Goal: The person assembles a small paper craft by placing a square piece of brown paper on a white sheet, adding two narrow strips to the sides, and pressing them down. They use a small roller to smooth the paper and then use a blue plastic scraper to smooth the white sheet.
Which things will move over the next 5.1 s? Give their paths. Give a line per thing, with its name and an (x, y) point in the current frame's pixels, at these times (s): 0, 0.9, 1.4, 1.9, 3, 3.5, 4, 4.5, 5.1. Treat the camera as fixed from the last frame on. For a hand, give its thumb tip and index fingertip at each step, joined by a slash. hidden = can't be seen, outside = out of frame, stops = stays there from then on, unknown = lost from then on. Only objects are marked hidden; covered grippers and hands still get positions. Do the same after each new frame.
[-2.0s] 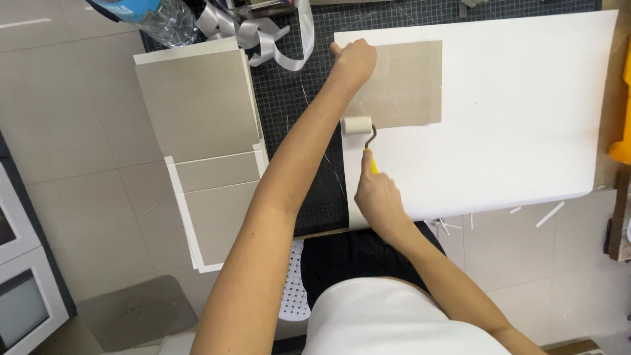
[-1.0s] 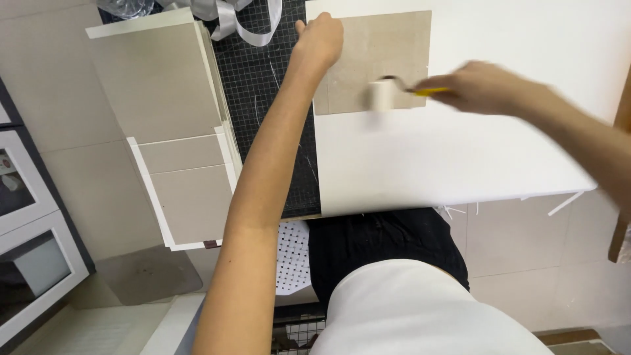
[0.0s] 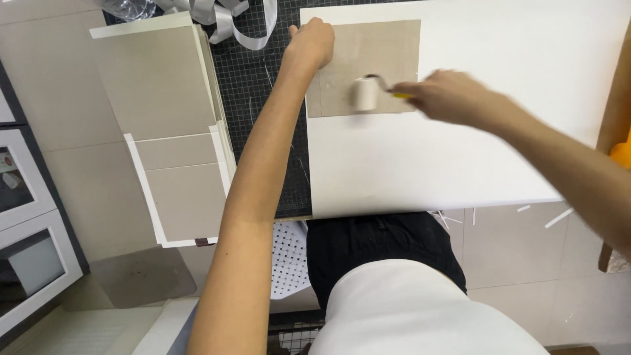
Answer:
small paint roller with yellow handle: (367, 93) (364, 99) outside outside (311, 90) (288, 43) (290, 70) (304, 104) (310, 114)
left hand: (307, 47)/(323, 58) (325, 47)/(327, 51) (313, 44)/(328, 44) (316, 39)/(317, 39) (309, 132)/(316, 113) (307, 135)/(314, 115) (303, 138)/(312, 117) (286, 60)/(311, 45) (301, 47)/(319, 49)
right hand: (407, 103)/(390, 92) (414, 111)/(398, 104) outside outside (321, 130)/(321, 114) (297, 85)/(294, 65) (299, 111)/(303, 95) (313, 149)/(315, 127) (323, 162)/(324, 142)

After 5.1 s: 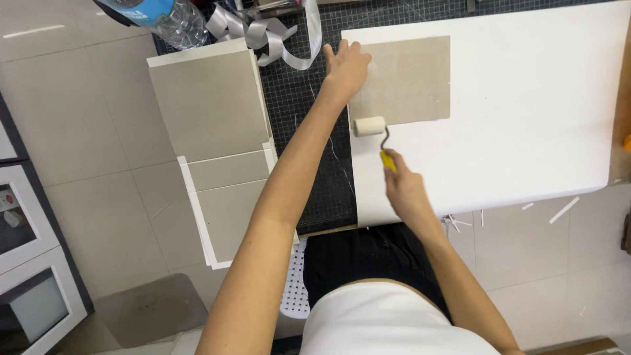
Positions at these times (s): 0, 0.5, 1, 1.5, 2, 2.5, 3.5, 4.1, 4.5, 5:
small paint roller with yellow handle: (371, 126) (385, 62) (395, 107) (412, 68) (426, 111) (439, 79) (449, 84) (448, 96) (441, 40) (419, 95)
left hand: (352, 66)/(366, 67) (357, 107)/(363, 84) (359, 111)/(368, 91) (362, 101)/(367, 89) (364, 99)/(367, 88) (364, 98)/(367, 89) (364, 99)/(367, 88) (361, 102)/(366, 89) (361, 104)/(367, 89) (361, 107)/(367, 89)
right hand: (388, 170)/(385, 152) (395, 105)/(394, 84) (408, 153)/(407, 134) (422, 109)/(420, 90) (441, 155)/(438, 138) (450, 118)/(450, 104) (462, 125)/(461, 109) (459, 139)/(459, 122) (449, 79)/(449, 63) (428, 140)/(426, 119)

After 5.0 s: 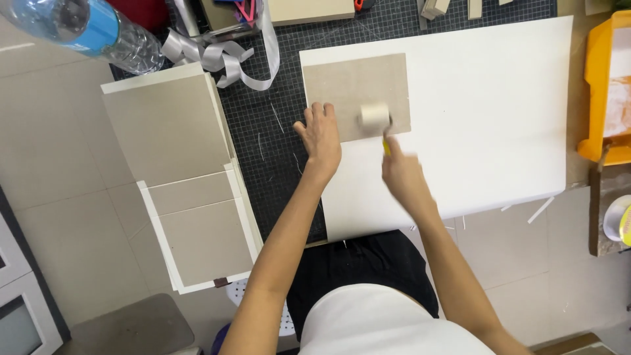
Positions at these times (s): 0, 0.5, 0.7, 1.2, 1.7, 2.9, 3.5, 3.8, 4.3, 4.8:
small paint roller with yellow handle: (376, 114) (351, 123) (330, 75) (310, 122) (292, 74) (364, 122) (363, 134) (437, 114) (334, 106) (338, 78)
left hand: (323, 127)/(328, 109) (319, 133)/(325, 107) (319, 141)/(320, 114) (311, 156)/(316, 135) (310, 157)/(315, 138) (313, 91)/(326, 92) (321, 93)/(329, 96) (315, 112)/(318, 92) (337, 151)/(341, 140) (335, 153)/(338, 137)
right hand: (387, 157)/(385, 137) (375, 162)/(373, 146) (351, 117)/(351, 98) (349, 159)/(347, 140) (326, 111)/(323, 91) (400, 122)/(378, 116) (383, 130)/(364, 125) (464, 110)/(438, 102) (360, 104)/(340, 99) (374, 74)/(354, 68)

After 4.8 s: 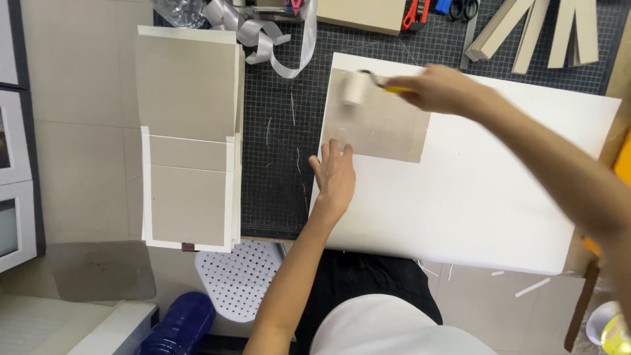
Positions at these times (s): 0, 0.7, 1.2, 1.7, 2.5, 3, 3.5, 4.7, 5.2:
small paint roller with yellow handle: (357, 87) (439, 89) (409, 129) (361, 134) outside outside stops
narrow brown paper strip: (421, 126) (421, 126) (421, 126) (421, 126) (421, 126) (421, 126) (434, 123) (454, 139) (433, 123)
left hand: (340, 162)/(348, 147) (338, 163)/(348, 154) (337, 162)/(347, 152) (335, 164)/(346, 151) (330, 169)/(351, 149) (388, 156)/(401, 144) (391, 158)/(402, 146) (408, 133)/(434, 112) (405, 136)/(426, 104)
right hand: (400, 97)/(384, 85) (484, 108)/(466, 95) (420, 172)/(423, 156) (440, 162)/(431, 149) outside (442, 117)/(444, 109) (440, 112)/(443, 106) (453, 172)/(466, 159) (419, 154)/(433, 142)

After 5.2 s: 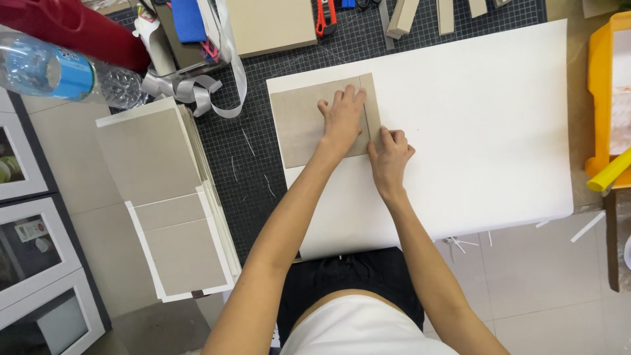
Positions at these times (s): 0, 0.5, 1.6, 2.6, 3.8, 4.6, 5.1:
left hand: (355, 131)/(362, 96) (355, 130)/(363, 94) (355, 129)/(362, 93) (279, 84)/(299, 81) (323, 64)/(320, 81) (332, 92)/(335, 81) (326, 104)/(334, 81)
right hand: (371, 144)/(380, 128) (369, 143)/(378, 129) (375, 147)/(376, 128) (321, 170)/(327, 161) (340, 153)/(333, 160) stops

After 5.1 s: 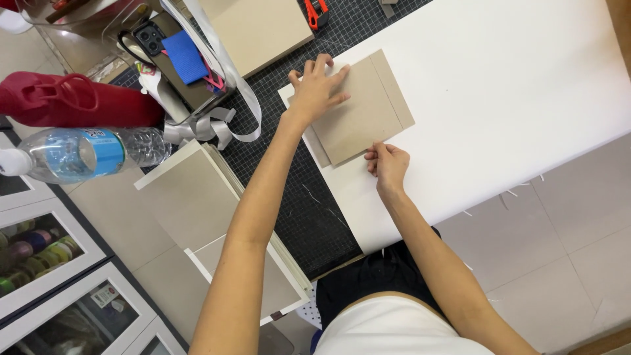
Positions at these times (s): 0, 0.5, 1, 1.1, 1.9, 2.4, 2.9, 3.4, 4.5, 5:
narrow brown paper strip: (317, 146) (317, 146) (317, 146) (317, 146) (306, 151) (279, 175) (311, 155) (332, 66) (299, 128) (303, 132)
left hand: (347, 95)/(348, 70) (337, 104)/(356, 75) (367, 109)/(353, 84) (361, 112)/(351, 82) (330, 179)/(324, 180) (292, 196)/(281, 179) (339, 170)/(321, 159) (317, 86)/(315, 71) (316, 144)/(300, 140) (325, 144)/(310, 142)
right hand: (375, 144)/(370, 152) (385, 136)/(381, 146) (363, 90)/(366, 63) (359, 96)/(358, 68) (294, 103)/(287, 87) (266, 133)/(257, 103) (311, 115)/(308, 91) (345, 104)/(345, 103) (324, 109)/(318, 106) (310, 120)/(298, 108)

